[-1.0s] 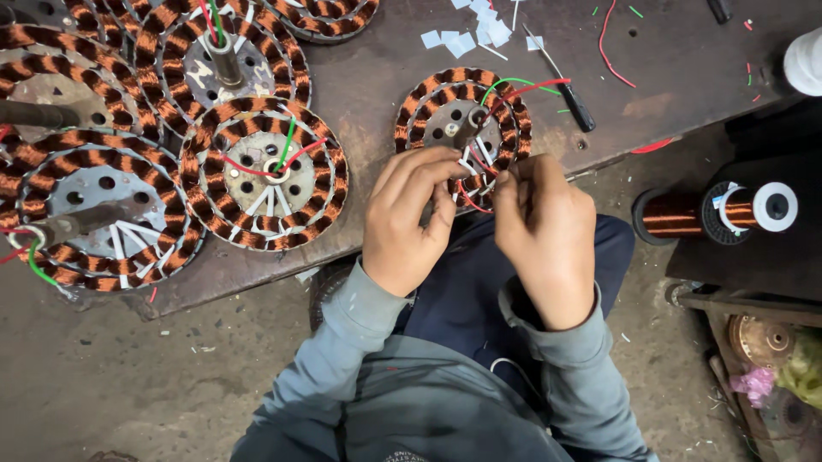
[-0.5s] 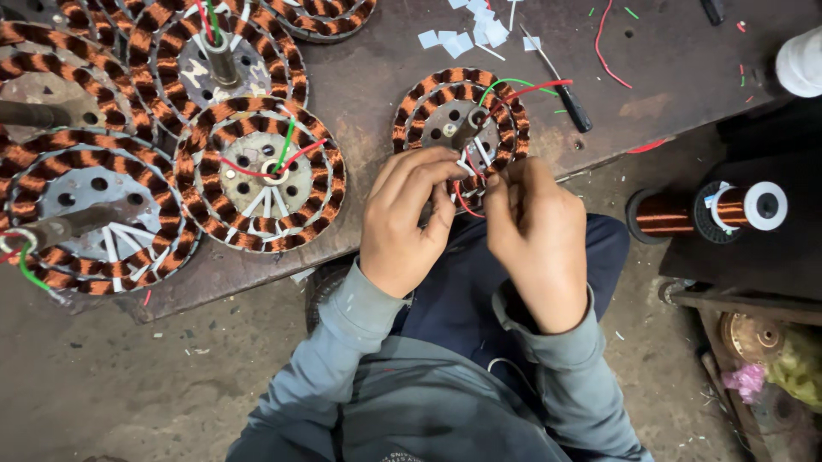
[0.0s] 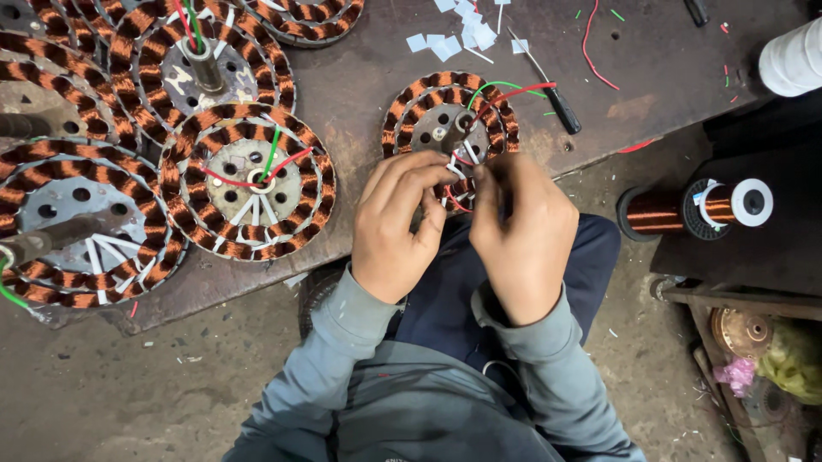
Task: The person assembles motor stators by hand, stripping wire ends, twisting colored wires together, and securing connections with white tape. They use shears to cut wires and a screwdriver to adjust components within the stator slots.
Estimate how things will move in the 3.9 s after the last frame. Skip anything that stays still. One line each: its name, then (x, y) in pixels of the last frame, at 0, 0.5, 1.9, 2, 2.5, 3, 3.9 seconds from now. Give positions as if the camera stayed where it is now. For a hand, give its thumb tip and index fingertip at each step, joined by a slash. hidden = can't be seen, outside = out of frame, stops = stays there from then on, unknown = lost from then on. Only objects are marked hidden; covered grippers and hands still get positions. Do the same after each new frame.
left hand: (432, 193)/(445, 173) (433, 192)/(440, 173) (436, 193)/(443, 178) (437, 194)/(443, 177) (445, 198)/(447, 180) stops
right hand: (486, 169)/(495, 169) (468, 181)/(479, 175) (473, 161)/(480, 157) (474, 171)/(483, 165) (474, 173)/(483, 166) (468, 164)/(473, 156) (472, 166)/(479, 167)

